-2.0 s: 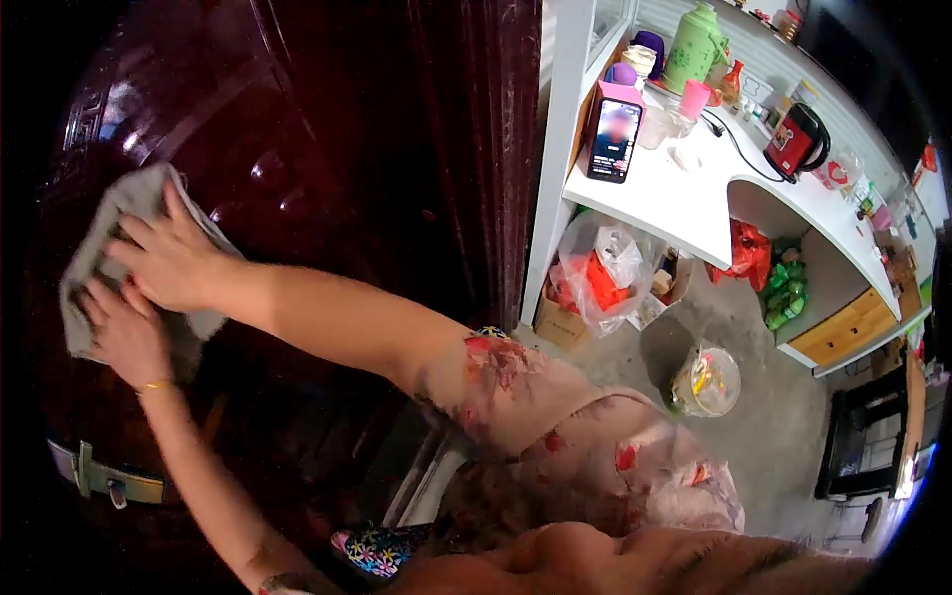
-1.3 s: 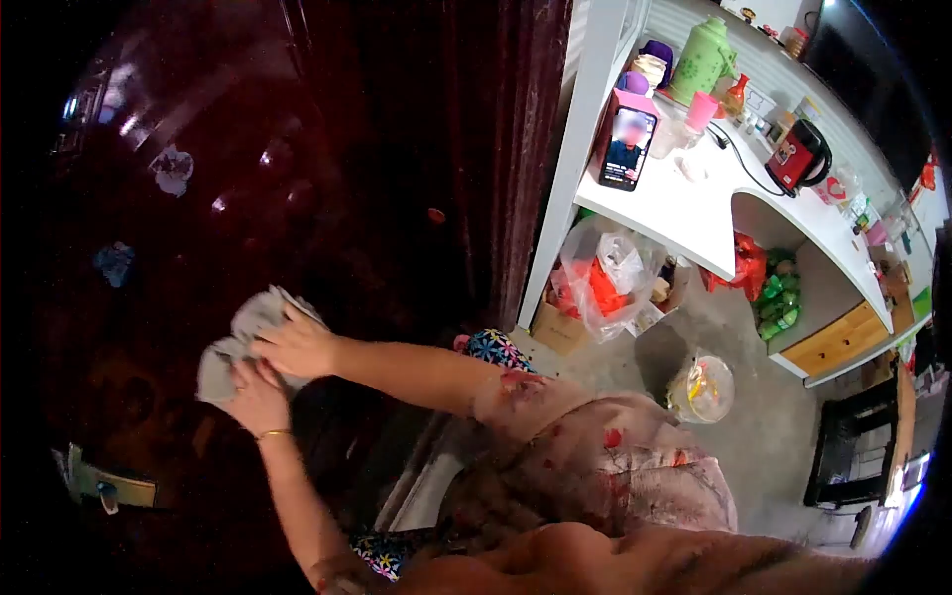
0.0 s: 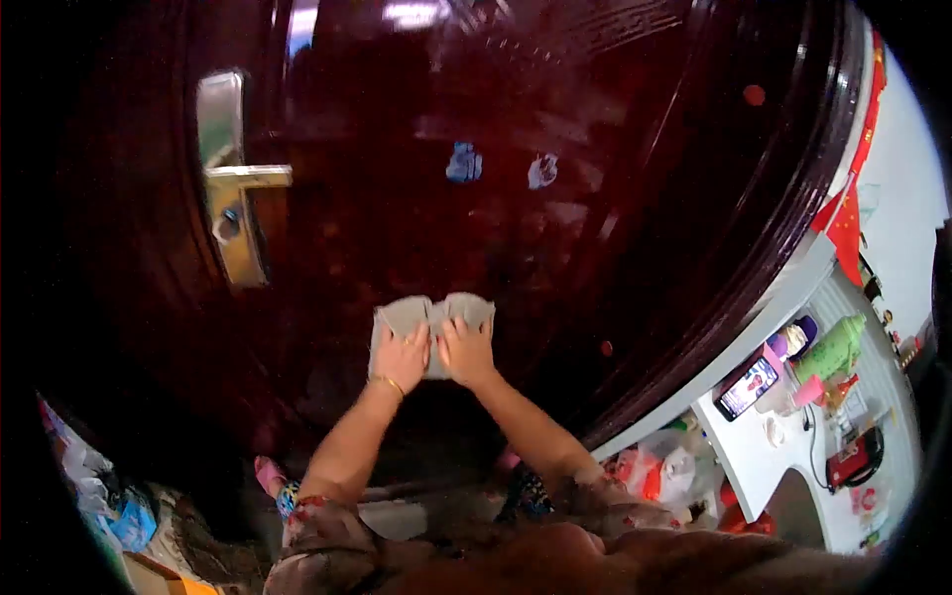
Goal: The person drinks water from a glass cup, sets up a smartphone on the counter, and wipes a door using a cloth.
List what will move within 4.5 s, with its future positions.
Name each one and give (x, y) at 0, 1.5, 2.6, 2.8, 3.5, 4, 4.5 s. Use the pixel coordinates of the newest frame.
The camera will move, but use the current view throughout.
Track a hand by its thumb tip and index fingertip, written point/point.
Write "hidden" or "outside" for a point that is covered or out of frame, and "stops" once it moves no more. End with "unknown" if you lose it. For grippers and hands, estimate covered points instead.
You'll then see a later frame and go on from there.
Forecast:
grey cleaning cloth: (433, 333) (415, 283) (409, 331) (417, 288) (446, 227) (449, 318) (467, 120)
left hand: (427, 338)/(422, 318) (412, 285)/(389, 251) (395, 336)/(375, 320) (412, 299)/(387, 268) (431, 226)/(411, 201) (425, 324)/(411, 295) (437, 112)/(418, 71)
right hand: (442, 335)/(446, 318) (430, 284)/(428, 253) (422, 340)/(413, 319) (428, 305)/(431, 276) (448, 244)/(454, 219) (448, 331)/(453, 304) (464, 108)/(486, 78)

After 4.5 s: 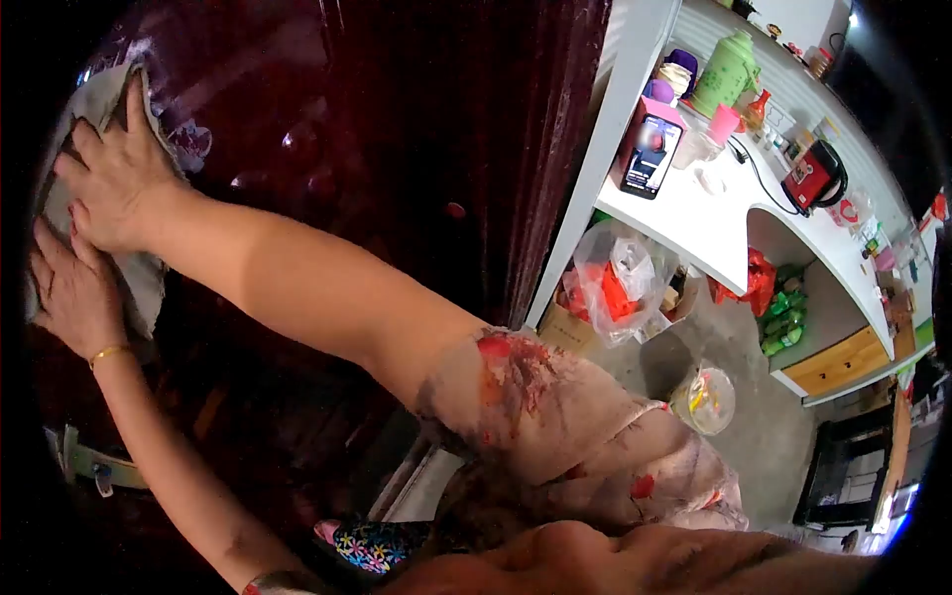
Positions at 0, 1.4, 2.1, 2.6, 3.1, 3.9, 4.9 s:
grey cleaning cloth: (98, 201) (91, 200) (280, 339) (160, 148) (292, 294) (109, 275) (102, 320)
right hand: (77, 212)/(72, 163) (77, 211)/(71, 163) (290, 340)/(270, 319) (155, 139)/(156, 89) (299, 306)/(292, 288) (103, 283)/(85, 257) (106, 333)/(84, 313)

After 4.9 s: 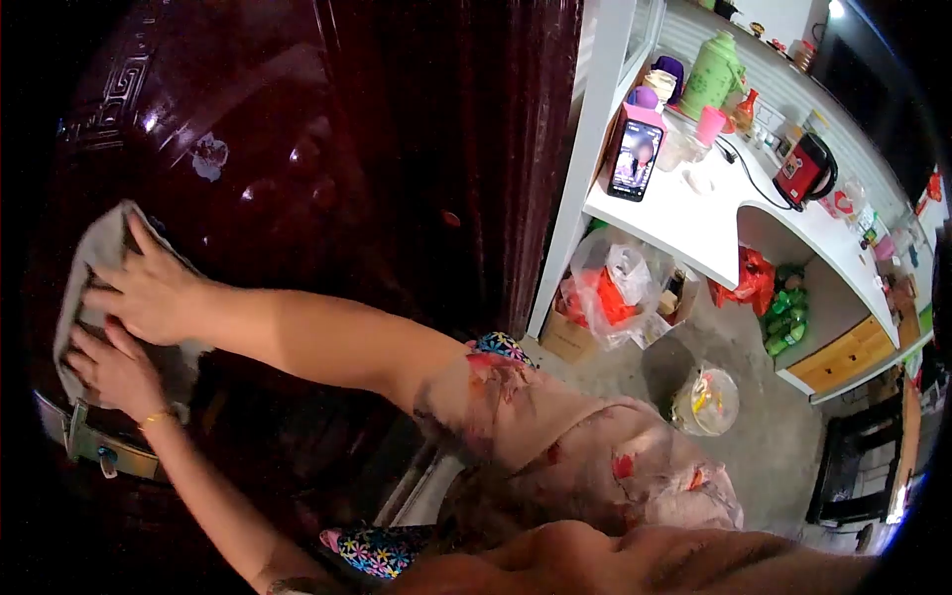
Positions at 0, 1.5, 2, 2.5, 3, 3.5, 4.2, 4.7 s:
grey cleaning cloth: (119, 309) (167, 280) (281, 358) (173, 216) (225, 267) (277, 327) (242, 238) (295, 307)
left hand: (106, 320)/(77, 325) (153, 288)/(120, 288) (275, 367)/(249, 360) (156, 225)/(122, 206) (209, 276)/(181, 262) (281, 350)/(249, 334) (233, 258)/(207, 237) (289, 335)/(261, 314)
right hand: (123, 321)/(103, 301) (170, 289)/(156, 262) (292, 357)/(276, 344) (174, 224)/(160, 181) (232, 276)/(222, 249) (297, 336)/(280, 313) (246, 250)/(238, 218) (307, 315)/(293, 292)

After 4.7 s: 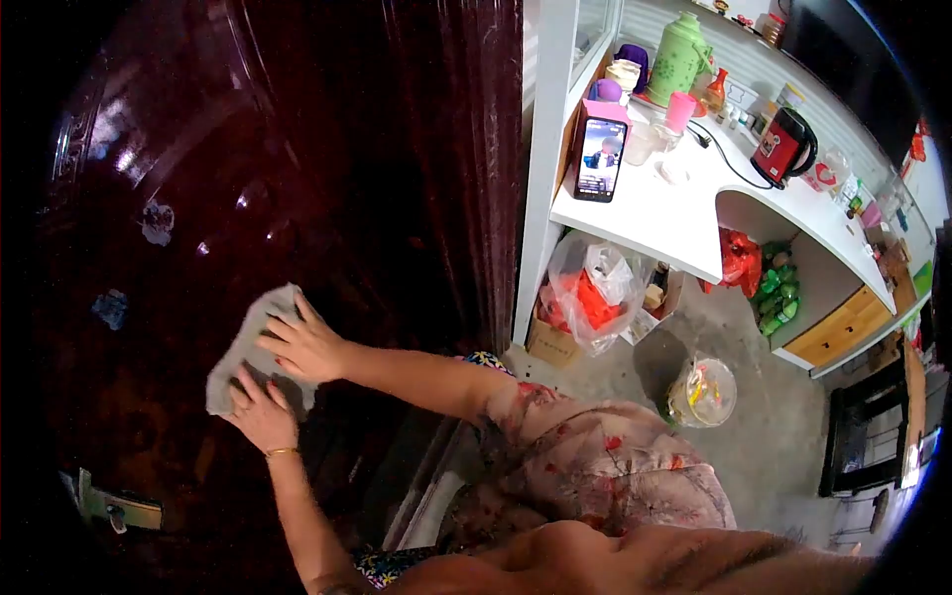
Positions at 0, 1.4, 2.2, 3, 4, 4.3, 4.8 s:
grey cleaning cloth: (265, 354) (221, 382) (187, 415) (75, 361) (215, 447) (67, 397) (135, 427)
left hand: (264, 381)/(235, 363) (219, 399)/(186, 397) (179, 422)/(162, 431) unknown
right hand: (277, 361)/(260, 340) (240, 392)/(215, 372) (201, 414)/(185, 410) unknown

